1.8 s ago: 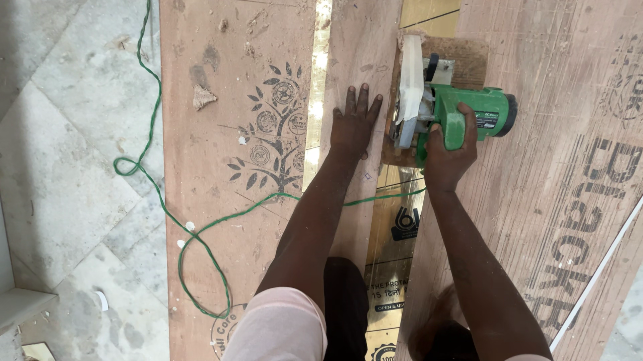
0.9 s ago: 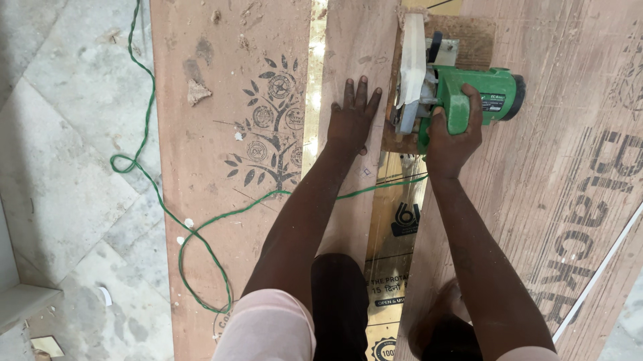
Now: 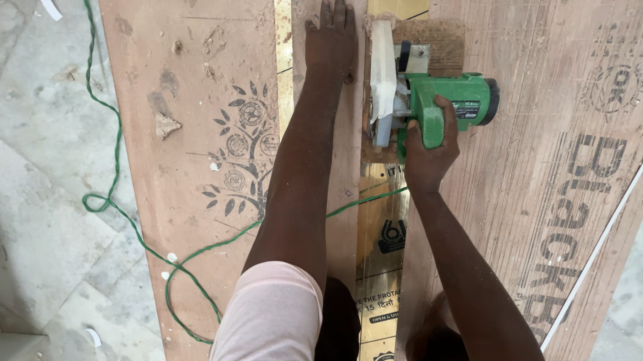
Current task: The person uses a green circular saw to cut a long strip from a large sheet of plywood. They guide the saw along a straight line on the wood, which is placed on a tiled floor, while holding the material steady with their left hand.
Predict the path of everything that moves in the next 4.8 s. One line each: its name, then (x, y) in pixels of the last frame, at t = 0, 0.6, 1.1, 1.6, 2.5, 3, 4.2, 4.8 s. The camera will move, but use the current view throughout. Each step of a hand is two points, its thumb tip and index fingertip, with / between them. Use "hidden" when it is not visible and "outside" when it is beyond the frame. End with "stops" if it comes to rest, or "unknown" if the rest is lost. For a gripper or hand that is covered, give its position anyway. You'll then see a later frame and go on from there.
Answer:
green power cord: (179, 266) (179, 266) (179, 266) (179, 266) (179, 266) (179, 266) (179, 266) (160, 249)
left hand: (343, 80)/(346, 5) (344, 67)/outside (340, 43)/outside (343, 40)/outside (347, 37)/outside (345, 40)/outside (349, 39)/(349, 3) (357, 158)/(348, 128)
right hand: (413, 125)/(436, 96) (415, 113)/(438, 84) (415, 102)/(440, 71) (416, 93)/(441, 61) (418, 78)/(443, 45) (418, 70)/(442, 37) (421, 55)/(444, 23) (422, 47)/(446, 13)

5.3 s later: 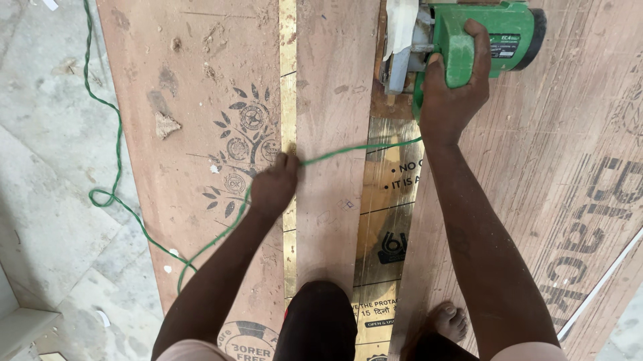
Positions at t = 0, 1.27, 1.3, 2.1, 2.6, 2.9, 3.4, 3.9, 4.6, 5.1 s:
green power cord: (206, 248) (189, 111) stops
left hand: (292, 166)/(290, 162) (358, 35)/outside (358, 35)/outside (357, 31)/outside (363, 26)/outside (369, 18)/outside (365, 19)/outside (361, 22)/outside (365, 21)/outside (364, 20)/outside
right hand: (437, 59)/(466, 27) (440, 45)/(473, 3) (440, 45)/(473, 2) (443, 31)/outside (441, 25)/outside (438, 32)/outside (441, 20)/outside (443, 12)/outside outside outside

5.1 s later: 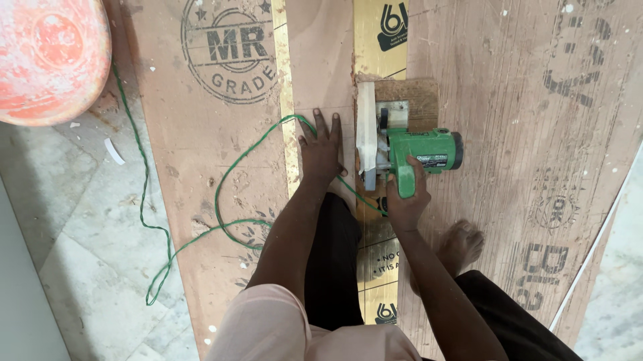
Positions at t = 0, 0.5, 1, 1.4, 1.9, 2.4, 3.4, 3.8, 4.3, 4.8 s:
left hand: (345, 174)/(335, 113) (337, 133)/(326, 96) (328, 103)/(331, 46) (336, 89)/(343, 23) (334, 68)/(345, 15) (337, 85)/(345, 17) (338, 90)/(339, 13) stops
right hand: (392, 177)/(409, 157) (392, 171)/(410, 149) (392, 162)/(410, 140) (392, 153)/(410, 131) (393, 146)/(411, 122) (393, 136)/(411, 111) (393, 119)/(412, 92) (393, 112)/(412, 84) (394, 103)/(413, 75) (394, 95)/(413, 66)

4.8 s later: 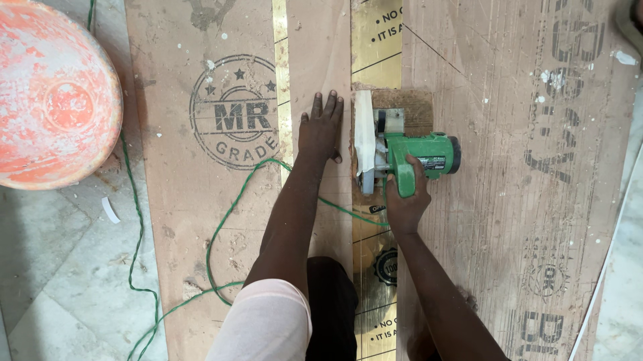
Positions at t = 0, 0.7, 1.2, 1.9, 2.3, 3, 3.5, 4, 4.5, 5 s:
left hand: (335, 162)/(340, 96) (333, 162)/(340, 96) (333, 162)/(340, 96) (331, 120)/(339, 96) (332, 92)/(335, 92) (331, 39)/outside (332, 50)/outside (332, 47)/outside (334, 47)/outside (334, 44)/outside
right hand: (392, 178)/(408, 155) (391, 167)/(408, 144) (392, 161)/(408, 138) (392, 151)/(407, 128) (391, 149)/(408, 125) (392, 145)/(410, 121) (393, 141)/(410, 119) (392, 133)/(409, 109) (392, 121)/(410, 97) (392, 112)/(409, 88)

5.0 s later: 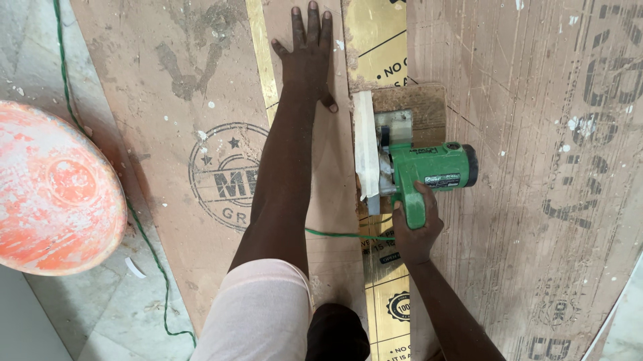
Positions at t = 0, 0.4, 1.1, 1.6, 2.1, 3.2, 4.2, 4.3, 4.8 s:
left hand: (332, 109)/(325, 12) (332, 109)/(324, 11) (326, 99)/(325, 8) (330, 105)/(324, 10) (311, 66)/(325, 10) (335, 104)/(326, 4) (333, 104)/(324, 11) (323, 83)/outside (313, 2)/outside
right hand: (399, 204)/(417, 183) (399, 198)/(417, 176) (400, 189)/(417, 165) (399, 179)/(416, 155) (399, 171)/(418, 146) (397, 155)/(416, 128) (397, 150)/(417, 123) (396, 151)/(417, 123) (394, 146)/(416, 118)

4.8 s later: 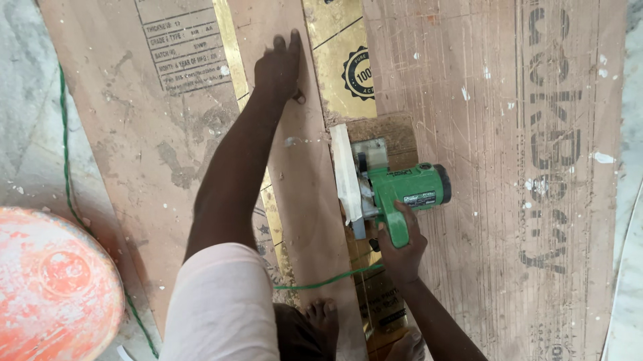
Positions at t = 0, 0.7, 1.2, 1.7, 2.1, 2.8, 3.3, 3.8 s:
left hand: (298, 101)/(291, 28) (302, 97)/(292, 11) stops
right hand: (382, 225)/(398, 201) (382, 218)/(397, 195) (381, 212)/(396, 189) (380, 205)/(395, 181) (379, 199)/(395, 175) (376, 188)/(393, 163) (375, 181)/(392, 155) (374, 174)/(390, 147)

